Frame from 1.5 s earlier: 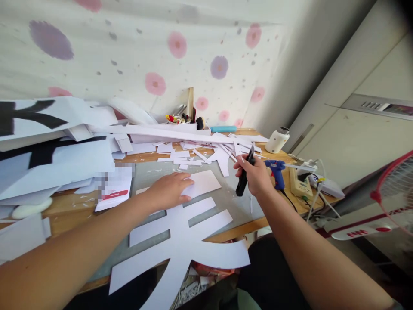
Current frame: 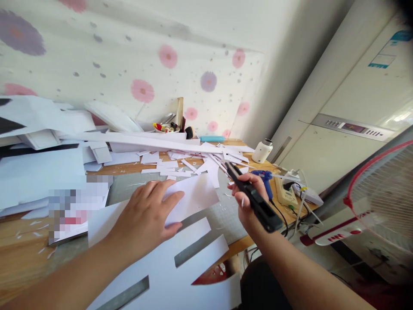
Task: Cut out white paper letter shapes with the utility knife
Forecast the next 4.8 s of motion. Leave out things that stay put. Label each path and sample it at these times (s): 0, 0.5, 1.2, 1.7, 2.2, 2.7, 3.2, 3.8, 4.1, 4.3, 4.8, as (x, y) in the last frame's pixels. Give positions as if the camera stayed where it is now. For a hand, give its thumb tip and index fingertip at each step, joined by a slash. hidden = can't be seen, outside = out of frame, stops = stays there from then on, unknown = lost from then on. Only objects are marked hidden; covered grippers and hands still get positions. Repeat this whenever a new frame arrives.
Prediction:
large white cut-out character: (161, 254) (157, 256) stops
black utility knife: (253, 198) (222, 218) (217, 220) (217, 220) (218, 225) (219, 231) (222, 243) (227, 252) (231, 257) (235, 257) (220, 220)
left hand: (173, 216)/(180, 196) (169, 216)/(178, 197) (169, 217)/(178, 199) (168, 217)/(178, 201) (169, 217)/(175, 203) (169, 216)/(173, 204) (169, 215)/(172, 204) (168, 216)/(172, 204) (168, 215)/(169, 203) (168, 213)/(168, 201) (167, 213)/(176, 194)
right hand: (237, 192)/(240, 181) (207, 209)/(204, 189) (203, 210)/(198, 191) (204, 212)/(197, 193) (205, 217)/(198, 198) (206, 223)/(198, 203) (210, 230)/(200, 211) (214, 240)/(203, 221) (217, 243)/(205, 226) (220, 246)/(209, 228) (206, 210)/(202, 192)

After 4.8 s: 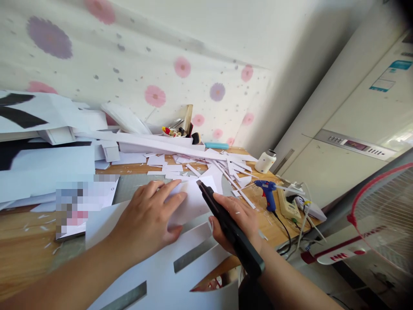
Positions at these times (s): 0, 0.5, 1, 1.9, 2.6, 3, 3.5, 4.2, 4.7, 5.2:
black utility knife: (230, 226) (225, 223) (224, 225) (223, 226) (223, 226) (222, 227) (226, 236) (232, 259) (235, 266) (248, 233)
left hand: (174, 216)/(184, 198) (174, 218)/(184, 200) (173, 218)/(183, 201) (172, 218)/(182, 202) (171, 218)/(182, 201) (171, 218)/(182, 202) (172, 218)/(178, 205) (173, 218)/(177, 206) (175, 218)/(177, 206) (171, 213)/(172, 200)
right hand: (216, 215)/(214, 197) (210, 211)/(208, 195) (210, 213)/(207, 195) (208, 213)/(206, 195) (209, 214)/(206, 195) (208, 215)/(205, 196) (210, 225)/(203, 208) (216, 246)/(208, 227) (218, 252)/(209, 233) (234, 222)/(227, 206)

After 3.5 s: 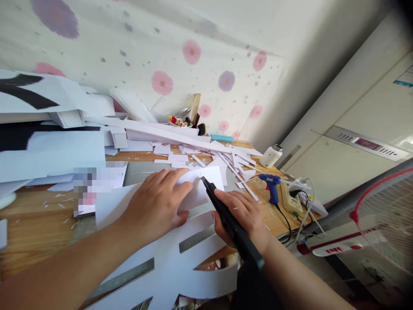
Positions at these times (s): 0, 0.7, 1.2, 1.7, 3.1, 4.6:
black utility knife: (232, 222) (237, 243) (239, 250) (252, 221) (231, 208) (231, 208)
small white rectangular offcut: hidden (213, 184) (213, 184) (213, 184) (219, 179) (228, 181)
left hand: (179, 204)/(185, 192) (180, 204)/(184, 193) (182, 205)/(184, 193) (178, 199)/(180, 187) (182, 200)/(187, 189) (184, 195)/(185, 179)
right hand: (217, 212)/(213, 195) (222, 231)/(216, 213) (225, 236)/(217, 218) (240, 211)/(235, 195) (215, 161)/(214, 167) (223, 160)/(222, 170)

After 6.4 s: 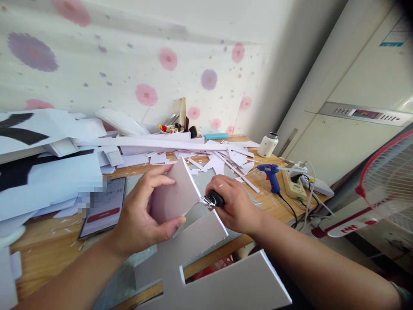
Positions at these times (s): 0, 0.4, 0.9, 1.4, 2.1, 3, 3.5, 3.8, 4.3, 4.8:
large white cut-out character: (170, 263) (170, 264) (167, 269) (166, 267) (173, 259) (176, 248) (171, 258) (176, 249) (187, 224) (200, 206)
black utility knife: (214, 199) (213, 199) (211, 194) (210, 197) (207, 187) (206, 178) (217, 167) (228, 183) (226, 187) (245, 178)
right hand: (211, 200)/(209, 201) (210, 198)/(207, 200) (208, 193)/(206, 195) (205, 192)/(203, 195) (203, 184)/(201, 187) (202, 177)/(199, 178) (215, 171)/(217, 171) (213, 171)/(215, 181) (209, 183)/(214, 180) (229, 168)/(235, 167)

